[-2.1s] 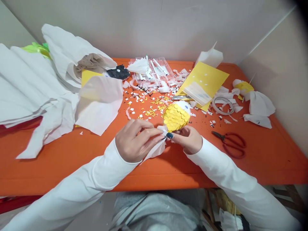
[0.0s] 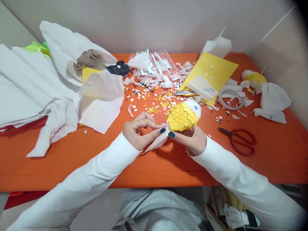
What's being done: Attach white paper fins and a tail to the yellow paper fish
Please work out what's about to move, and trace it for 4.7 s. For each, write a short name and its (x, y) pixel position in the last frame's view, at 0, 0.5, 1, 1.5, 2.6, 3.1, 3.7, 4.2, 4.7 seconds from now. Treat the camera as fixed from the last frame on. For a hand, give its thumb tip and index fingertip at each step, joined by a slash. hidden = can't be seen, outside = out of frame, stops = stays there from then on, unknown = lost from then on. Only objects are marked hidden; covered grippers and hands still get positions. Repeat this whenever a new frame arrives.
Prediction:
yellow paper fish with white tail: (181, 118) (180, 118) (180, 118) (179, 119) (177, 117) (177, 116) (167, 114) (150, 109) (156, 113)
left hand: (164, 132)/(164, 131) (163, 132)/(164, 130) (164, 133)/(162, 130) (164, 132)/(163, 129) (161, 132)/(162, 132) (155, 119)/(152, 123) (144, 105)/(143, 103) (141, 110)/(145, 99) (152, 116)/(146, 101)
right hand: (170, 135)/(165, 126) (169, 135)/(164, 126) (169, 135)/(166, 127) (169, 134)/(165, 127) (168, 134)/(166, 125) (169, 134)/(166, 127) (173, 134)/(171, 131) (186, 128)/(171, 113) (177, 119)/(176, 112)

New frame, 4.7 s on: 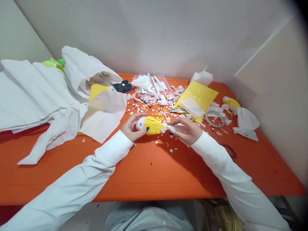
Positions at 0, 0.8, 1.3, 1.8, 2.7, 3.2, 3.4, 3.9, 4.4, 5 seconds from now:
yellow paper fish with white tail: (154, 126) (154, 129) (151, 132) (155, 133) (155, 134) (155, 133) (155, 134) (155, 135) (157, 134) (159, 133)
left hand: (150, 128)/(146, 115) (151, 129)/(147, 122) (148, 131)/(144, 125) (162, 134)/(162, 129) (160, 134)/(157, 131) (160, 134)/(159, 131) (160, 134)/(160, 131) (160, 134)/(161, 132) (162, 141)/(160, 136) (159, 135)/(162, 132)
right hand: (171, 132)/(171, 126) (172, 131)/(169, 129) (176, 129)/(174, 124) (170, 133)/(169, 130) (165, 131)/(166, 132) (165, 131)/(166, 132) (165, 131)/(166, 132) (167, 131)/(165, 133) (176, 123)/(175, 123) (182, 125)/(181, 124)

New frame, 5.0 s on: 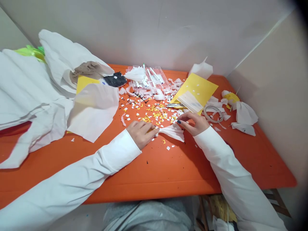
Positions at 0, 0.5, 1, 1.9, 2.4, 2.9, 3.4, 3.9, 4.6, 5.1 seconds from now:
yellow paper fish with white tail: (155, 131) (151, 131) (147, 130) (156, 124) (166, 117) (155, 130) (154, 129) (162, 125) (141, 114) (153, 123)
left hand: (155, 133)/(158, 129) (156, 134)/(156, 122) (140, 137)/(142, 120) (152, 140)/(146, 111) (142, 129)/(146, 112) (138, 128)/(144, 111) (142, 131)/(142, 129) (128, 116)/(126, 117) (135, 116)/(131, 116) (144, 132)/(139, 125)
right hand: (180, 122)/(179, 121) (173, 130)/(172, 120) (165, 138)/(163, 125) (168, 123)/(167, 117) (170, 137)/(154, 134) (165, 140)/(155, 149) (160, 140)/(155, 146) (175, 133)/(168, 141) (199, 100)/(183, 106) (167, 123)/(165, 118)

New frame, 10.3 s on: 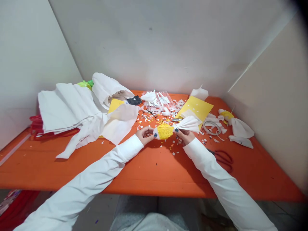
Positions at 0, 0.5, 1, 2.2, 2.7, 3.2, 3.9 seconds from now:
yellow paper fish with white tail: (165, 132) (166, 133) (164, 130) (163, 127) (168, 127) (164, 126) (163, 123)
left hand: (157, 136)/(155, 133) (158, 137)/(154, 135) (155, 134)/(152, 131) (155, 133)/(150, 130) (152, 130)/(152, 126) (150, 132)/(148, 119) (157, 130)/(154, 117)
right hand: (175, 129)/(174, 131) (177, 128)/(175, 131) (173, 128)/(171, 130) (180, 131)/(176, 124) (177, 129)/(177, 129) (174, 131)/(176, 128) (174, 130)/(176, 125)

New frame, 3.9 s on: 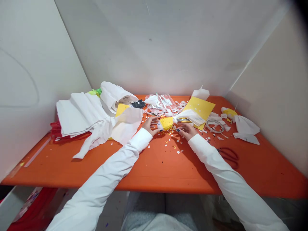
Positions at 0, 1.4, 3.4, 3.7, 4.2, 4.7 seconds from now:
yellow paper fish with white tail: (167, 123) (174, 128) (170, 124) (171, 125) (172, 127) (171, 129)
left hand: (161, 130)/(158, 118) (162, 132)/(164, 131) (162, 128)/(160, 123) (163, 130)/(161, 125) (165, 131)/(161, 126) (164, 135)/(161, 128)
right hand: (177, 129)/(179, 125) (183, 124)/(182, 128) (181, 126)/(178, 127) (184, 124)/(181, 125) unknown

